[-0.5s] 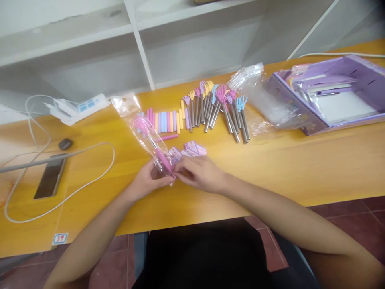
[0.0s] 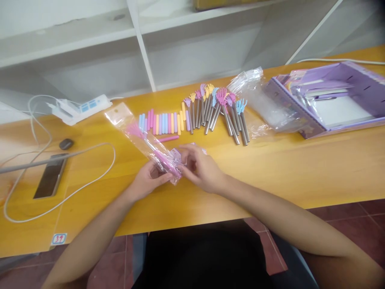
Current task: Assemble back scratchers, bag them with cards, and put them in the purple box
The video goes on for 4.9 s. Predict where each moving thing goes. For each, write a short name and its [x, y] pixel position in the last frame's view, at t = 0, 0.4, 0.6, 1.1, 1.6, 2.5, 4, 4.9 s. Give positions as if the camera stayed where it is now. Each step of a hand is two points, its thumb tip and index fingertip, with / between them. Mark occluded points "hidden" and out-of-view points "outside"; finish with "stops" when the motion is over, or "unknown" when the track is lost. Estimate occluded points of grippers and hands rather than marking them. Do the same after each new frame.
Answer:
pink back scratcher in clear bag: [149, 145] [153, 146] [153, 146] [158, 147] [162, 150] [178, 199] [174, 206] [173, 206]
left hand: [174, 175]/[173, 167] [177, 183]/[176, 170] [176, 177]/[174, 167] [175, 182]/[175, 171] [176, 185]/[176, 178] [166, 165]/[163, 154] [159, 158]/[164, 164] [158, 158]/[155, 156]
right hand: [179, 167]/[178, 150] [176, 176]/[167, 160] [177, 171]/[168, 157] [177, 170]/[173, 165] [181, 158]/[181, 156] [170, 193]/[167, 183] [177, 162]/[174, 159] [182, 160]/[184, 157]

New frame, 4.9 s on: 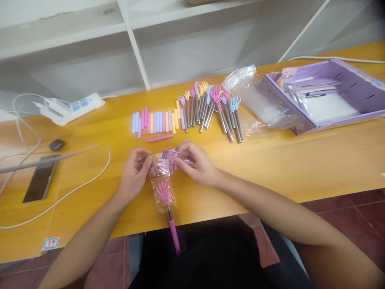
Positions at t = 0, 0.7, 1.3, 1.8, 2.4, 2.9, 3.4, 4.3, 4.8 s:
pink back scratcher in clear bag: [168, 206] [171, 207] [172, 208] [171, 208] [172, 208] [171, 206] [170, 206] [261, 55] [295, 95]
small pink printed card: [170, 157] [168, 158] [166, 164] [166, 170] [166, 169] [165, 164] [164, 166] outside [285, 75]
left hand: [152, 158]/[149, 156] [152, 160]/[158, 157] [151, 160]/[159, 156] [151, 160]/[162, 156] [155, 162]/[158, 152] [167, 171]/[167, 163] [166, 167]/[166, 166] [140, 154]/[147, 148] [146, 156]/[154, 154]
right hand: [176, 159]/[178, 156] [174, 158]/[171, 155] [175, 159]/[168, 156] [177, 165]/[168, 166] [177, 158]/[169, 161] [179, 163]/[170, 167] [178, 172]/[172, 174] [253, 89]/[251, 85] [293, 95]/[299, 93]

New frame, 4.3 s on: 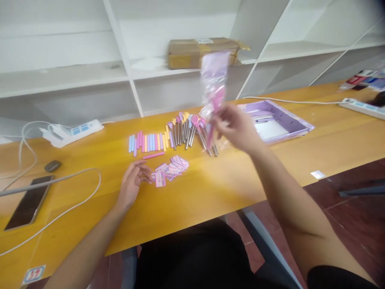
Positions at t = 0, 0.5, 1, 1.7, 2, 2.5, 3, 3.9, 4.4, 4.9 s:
pink back scratcher in clear bag: [214, 104] [250, 122] stops
small pink printed card: [215, 64] [240, 110] stops
light blue handle sleeve: [130, 144] [130, 144] [130, 144] [130, 144] [128, 144] [124, 152] [132, 147] [156, 170] stops
telescopic back scratcher with blue claw: [211, 139] [211, 139] [211, 139] [215, 133] [215, 134] [217, 137] [226, 132] [177, 151] stops
left hand: [140, 167]/[145, 163] [145, 169]/[151, 168] [149, 170]/[152, 170] [129, 158]/[128, 148] [131, 154]/[132, 148] [123, 155]/[121, 153] [130, 155]/[133, 159] [153, 171]/[153, 175] stops
right hand: [214, 121]/[214, 119] [248, 122]/[252, 121] [211, 133]/[211, 133] [205, 140]/[207, 139] [214, 136]/[215, 134] [213, 141]/[217, 136] [226, 125]/[226, 130] [185, 147]/[182, 155] [184, 149]/[179, 158] [182, 152]/[176, 161]

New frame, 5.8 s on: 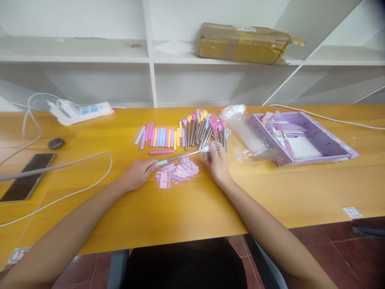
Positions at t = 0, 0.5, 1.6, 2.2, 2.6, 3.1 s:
light blue handle sleeve: [159, 164] [159, 163] [161, 165] [163, 166] [163, 167] [164, 174]
telescopic back scratcher with blue claw: [191, 153] [189, 155] [180, 160] [181, 161] [184, 159] [185, 171]
left hand: [158, 165]/[157, 170] [157, 164]/[158, 168] [159, 166]/[164, 166] [161, 167]/[164, 170] [163, 169]/[165, 168] [164, 177]/[167, 174]
right hand: [211, 142]/[207, 149] [205, 147]/[203, 161] [192, 158]/[190, 165] [191, 159]/[189, 164] [194, 157]/[190, 154] [188, 164]/[178, 164]

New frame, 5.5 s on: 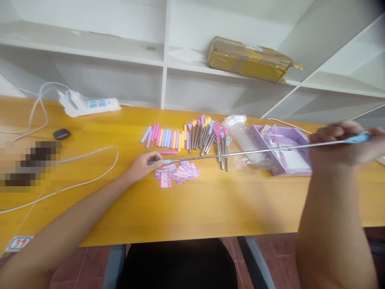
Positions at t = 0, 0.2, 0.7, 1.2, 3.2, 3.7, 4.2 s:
light blue handle sleeve: [161, 162] [154, 156] [147, 160] [165, 155] [172, 164] [172, 162] [169, 158]
telescopic back scratcher with blue claw: [265, 150] [211, 142] [163, 156] [179, 143] [291, 162] [223, 150] [193, 150]
left hand: [163, 161]/[160, 163] [153, 153]/[154, 156] [149, 153]/[152, 154] [164, 160]/[161, 166] [166, 162]/[159, 173] [167, 162]/[159, 174] [164, 159]/[160, 172]

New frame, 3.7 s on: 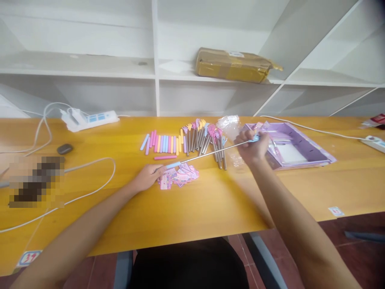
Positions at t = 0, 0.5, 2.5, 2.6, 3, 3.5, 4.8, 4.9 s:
light blue handle sleeve: [171, 166] [168, 163] [177, 172] [179, 174] [178, 174] [174, 170] [168, 163] [167, 162]
telescopic back scratcher with blue claw: [218, 151] [190, 154] [264, 159] [271, 160] [279, 164] [251, 149] [185, 152] [185, 152]
left hand: [166, 167]/[160, 179] [164, 164]/[160, 177] [170, 174]/[163, 185] [171, 175]/[163, 186] [171, 175]/[163, 186] [167, 171]/[160, 183] [160, 164]/[157, 176] [160, 164]/[158, 176]
right hand: [261, 122]/[254, 140] [213, 132]/[202, 151] [335, 136]/[333, 142] [352, 136]/[347, 143] unknown

